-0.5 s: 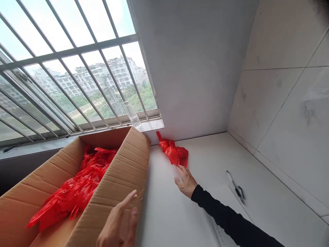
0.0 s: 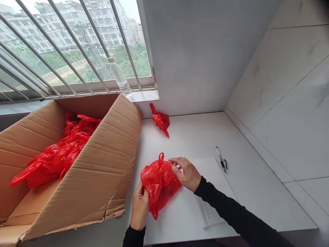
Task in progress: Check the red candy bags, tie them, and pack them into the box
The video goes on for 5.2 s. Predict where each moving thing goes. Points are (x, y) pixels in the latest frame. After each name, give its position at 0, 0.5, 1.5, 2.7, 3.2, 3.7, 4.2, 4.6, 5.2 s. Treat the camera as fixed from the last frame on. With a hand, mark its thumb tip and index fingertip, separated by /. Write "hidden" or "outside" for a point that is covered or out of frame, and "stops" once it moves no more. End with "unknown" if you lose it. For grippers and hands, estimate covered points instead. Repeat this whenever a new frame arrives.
red plastic candy bag: (160, 183) (161, 189) (170, 187) (160, 205) (161, 207) (162, 207) (163, 205) (164, 203) (166, 202)
left hand: (153, 183)/(153, 177) (145, 195)/(137, 181) (145, 191)/(142, 184) (146, 202)/(142, 212) (141, 211)/(145, 206) (141, 210)/(144, 202) (144, 207)/(146, 196) (143, 206)/(147, 196) (146, 205)/(148, 193)
right hand: (173, 169)/(167, 162) (183, 171)/(181, 173) (198, 170)/(197, 164) (180, 193)/(175, 180) (171, 187)/(174, 195) (178, 193)/(175, 194) (176, 205)/(167, 203) (181, 194)/(176, 191) (184, 187)/(182, 190)

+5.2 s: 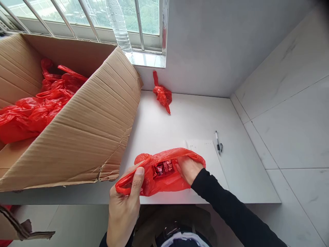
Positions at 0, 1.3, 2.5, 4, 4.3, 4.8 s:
red plastic candy bag: (162, 172) (164, 170) (164, 167) (164, 168) (173, 170) (173, 171)
left hand: (143, 172)/(145, 162) (146, 170)/(148, 160) (140, 180)/(138, 175) (136, 160)/(119, 138) (179, 166)/(172, 145) (170, 151)/(179, 149)
right hand: (179, 161)/(177, 163) (178, 156)/(180, 164) (194, 155)/(198, 155) (205, 144)/(199, 144) (191, 152)/(185, 153) (186, 163)/(184, 162)

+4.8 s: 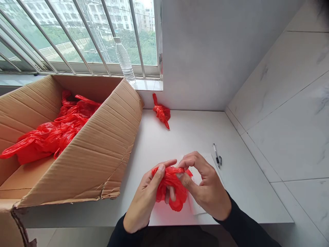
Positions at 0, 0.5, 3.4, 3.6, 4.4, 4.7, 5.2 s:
red plastic candy bag: (172, 187) (170, 187) (27, 169) stops
red plastic candy bag: (162, 113) (162, 113) (162, 113) (156, 124) (161, 176) (164, 179) (166, 179)
left hand: (166, 166)/(175, 165) (164, 182)/(169, 179) unknown
right hand: (179, 177)/(178, 176) (168, 185)/(164, 166) (161, 136)/(161, 131) (158, 157)/(155, 149) (183, 171)/(182, 169) (177, 174)/(176, 175) (185, 168)/(183, 168)

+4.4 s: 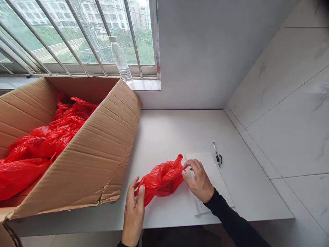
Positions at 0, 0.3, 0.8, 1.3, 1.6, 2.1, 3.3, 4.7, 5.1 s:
red plastic candy bag: (162, 178) (164, 181) (167, 181) (166, 177) (168, 176) (164, 177) (163, 188) (163, 188) (166, 185)
left hand: (145, 185)/(142, 178) (154, 185)/(155, 183) (148, 186)/(149, 183) (145, 180)/(146, 175) (153, 183)/(151, 176) (144, 182)/(142, 178) (147, 193)/(139, 180) (145, 193)/(138, 179) (151, 197)/(148, 190)
right hand: (183, 171)/(182, 169) (177, 175)/(176, 176) (186, 169)/(183, 169) (196, 162)/(198, 164) (188, 179)/(186, 173) (177, 187)/(180, 192) (171, 188)/(168, 188) (184, 192)/(174, 191) (184, 182)/(177, 178)

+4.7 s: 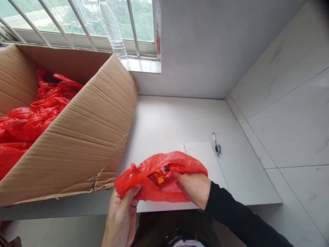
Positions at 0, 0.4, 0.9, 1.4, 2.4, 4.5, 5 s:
red plastic candy bag: (162, 178) (165, 175) (165, 175) (165, 177) (178, 183) (170, 204) (165, 195)
left hand: (141, 182)/(133, 167) (148, 186)/(144, 179) (143, 185)/(142, 177) (144, 183)/(141, 173) (136, 192)/(149, 191) unknown
right hand: (181, 180)/(172, 180) (181, 170)/(175, 167) (180, 171)/(176, 163) (180, 180)/(173, 172) (201, 172)/(199, 167) (181, 190)/(181, 190) (178, 207)/(182, 200)

